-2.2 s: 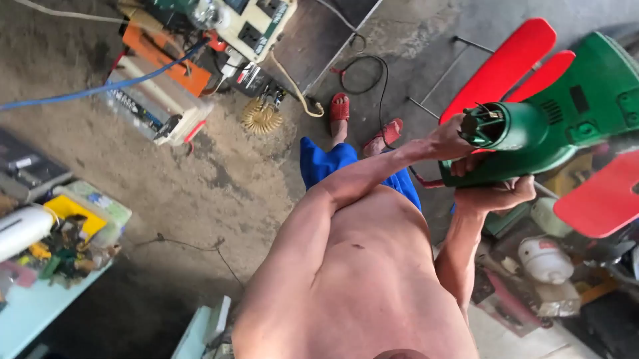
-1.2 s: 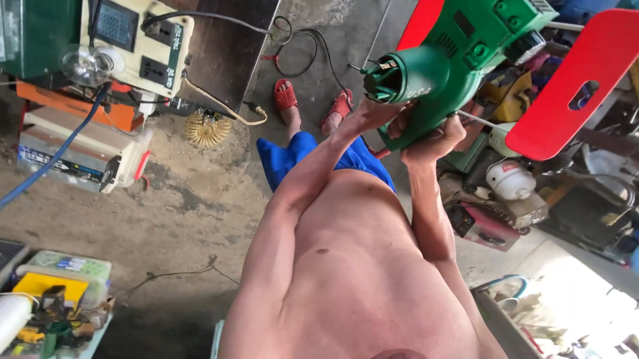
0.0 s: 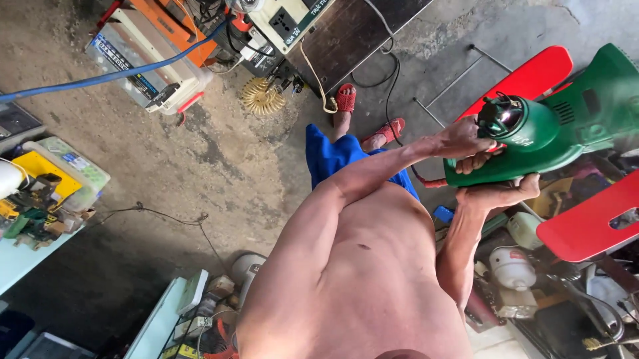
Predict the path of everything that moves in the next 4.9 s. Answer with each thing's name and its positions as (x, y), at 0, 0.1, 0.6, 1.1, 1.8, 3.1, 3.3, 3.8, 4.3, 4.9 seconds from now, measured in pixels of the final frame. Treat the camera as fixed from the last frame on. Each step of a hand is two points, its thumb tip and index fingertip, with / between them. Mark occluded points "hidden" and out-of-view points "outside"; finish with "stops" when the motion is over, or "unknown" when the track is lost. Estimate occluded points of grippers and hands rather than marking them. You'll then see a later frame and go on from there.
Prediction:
green electric chainsaw body: (547, 130) (553, 131) (534, 136) (527, 128) (534, 106) (525, 110) (526, 109) (523, 111) stops
left hand: (495, 144)/(490, 153) (502, 148)/(493, 157) (477, 150)/(470, 160) (480, 147)/(463, 163) (496, 133)/(470, 145) (469, 126)/(452, 127) (469, 126)/(453, 127) (469, 126)/(453, 131) (467, 127)/(452, 130) (464, 123)/(450, 125)
right hand: (530, 174)/(487, 161) (534, 174)/(492, 158) (515, 176)/(477, 153) (513, 172)/(473, 156) (525, 153)/(475, 148) (527, 141)/(488, 134) (524, 140)/(489, 135) (522, 142)/(487, 136) (519, 141)/(486, 139) (519, 138)/(486, 135)

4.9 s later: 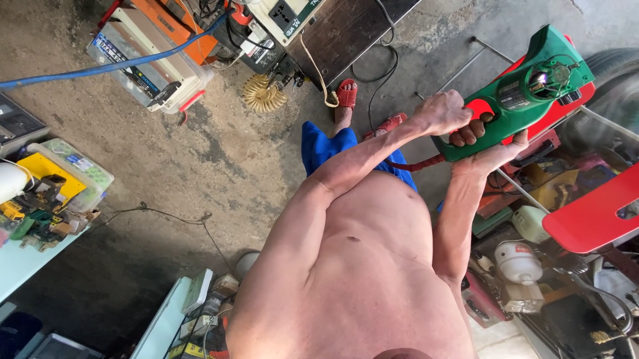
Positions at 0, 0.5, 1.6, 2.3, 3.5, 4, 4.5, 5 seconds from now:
green electric chainsaw body: (521, 100) (523, 97) (517, 97) (507, 108) (517, 112) (522, 112) (523, 106) (530, 114)
left hand: (464, 114)/(450, 117) (464, 113)/(449, 114) (460, 114)/(447, 117) (454, 117)/(436, 118) (474, 127)/(454, 119) (468, 125)/(455, 119) (473, 123)/(464, 127) (509, 129)/(483, 133)
right hand: (519, 126)/(486, 124) (518, 124)/(485, 124) (514, 124)/(483, 129) (520, 134)/(480, 129) (511, 134)/(488, 131) (519, 136)/(490, 130) (527, 138)/(483, 133) (509, 150)/(485, 143)

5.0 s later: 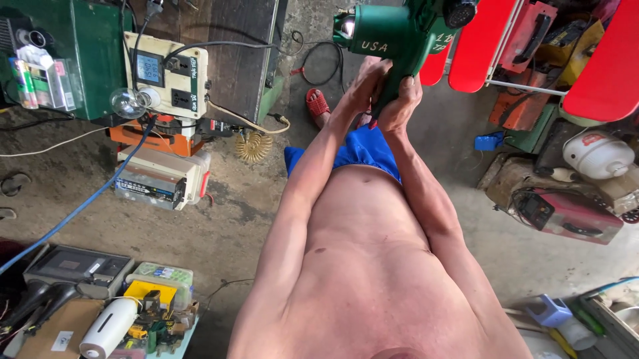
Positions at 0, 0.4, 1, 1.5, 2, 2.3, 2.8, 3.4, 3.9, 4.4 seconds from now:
green electric chainsaw body: (407, 35) (405, 35) (401, 35) (402, 33) (399, 33) (398, 33) (398, 31) (400, 29) (423, 9) (425, 4)
left hand: (397, 61)/(382, 79) (394, 65)/(377, 73) (391, 60)/(380, 76) (391, 62)/(380, 75) (391, 63)/(383, 75) (388, 62)/(381, 76) (389, 60)/(383, 73) (393, 57)/(385, 70) (417, 48)/(417, 64) (418, 48)/(421, 58)
right hand: (411, 79)/(395, 84) (406, 78)/(392, 78) (406, 77)/(391, 75) (405, 76)/(392, 80) (402, 77)/(389, 78) (402, 76)/(388, 78) (401, 74)/(389, 77) (404, 72)/(391, 76) (407, 62)/(389, 67) (417, 62)/(382, 77)

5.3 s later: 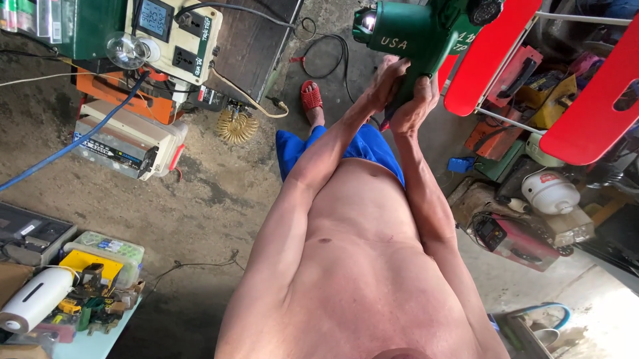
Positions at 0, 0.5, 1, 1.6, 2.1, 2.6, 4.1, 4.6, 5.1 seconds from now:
green electric chainsaw body: (429, 35) (425, 32) (427, 25) outside outside outside outside outside outside
left hand: (409, 56)/(402, 76) (410, 57)/(399, 75) (404, 52)/(392, 71) outside/(393, 27) outside outside outside outside outside
right hand: (425, 79)/(410, 80) (425, 78)/(411, 76) (426, 68)/(404, 76) (436, 10)/(402, 17) outside outside outside outside outside

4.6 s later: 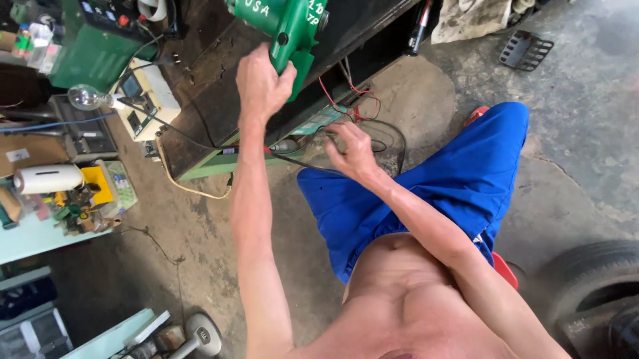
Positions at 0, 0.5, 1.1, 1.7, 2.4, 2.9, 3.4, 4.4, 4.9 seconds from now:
green electric chainsaw body: (290, 25) (279, 32) (276, 50) (281, 45) (296, 51) (302, 59) (324, 55) (345, 54) (344, 52)
left hand: (288, 65)/(281, 70) (273, 52)/(253, 22) (272, 57)/(246, 15) (275, 58)/(250, 31) (300, 71)/(281, 53) (311, 70)/(284, 59) (330, 68)/(340, 87) (350, 76)/(369, 85) (354, 76)/(371, 85)
right hand: (329, 137)/(326, 128) (373, 149)/(366, 143) (382, 143)/(380, 140) (377, 144)/(375, 141) (379, 148)/(376, 147) (349, 127)/(343, 131) (339, 109)/(337, 121) (371, 94)/(372, 110) (371, 94)/(375, 110)

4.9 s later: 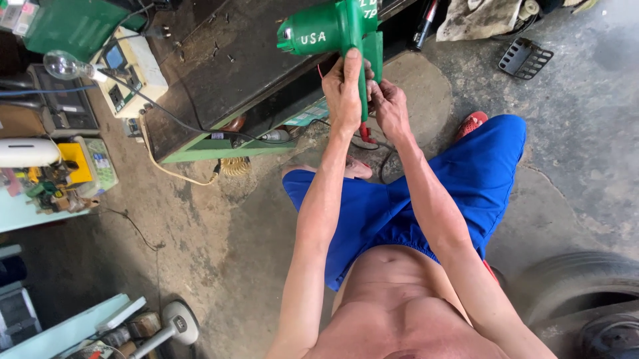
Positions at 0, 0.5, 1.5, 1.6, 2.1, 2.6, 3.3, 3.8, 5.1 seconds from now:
green electric chainsaw body: (344, 32) (352, 25) (347, 0) outside (370, 3) (350, 3) (336, 7) outside (403, 10)
left hand: (354, 56)/(370, 70) (361, 56)/(374, 63) (354, 45)/(377, 43) (370, 40)/(387, 40) (372, 59)/(393, 43) (377, 56)/(398, 28) (370, 156)/(369, 126) (208, 140)/(219, 148) (164, 106)/(172, 115)
right hand: (369, 81)/(372, 100) (369, 79)/(363, 84) (384, 73)/(376, 76) (377, 70)/(373, 57) (375, 46)/(422, 30) (362, 53)/(357, 60) (376, 26)/(365, 40) (387, 4)/(380, 28) (410, 53)/(404, 74)

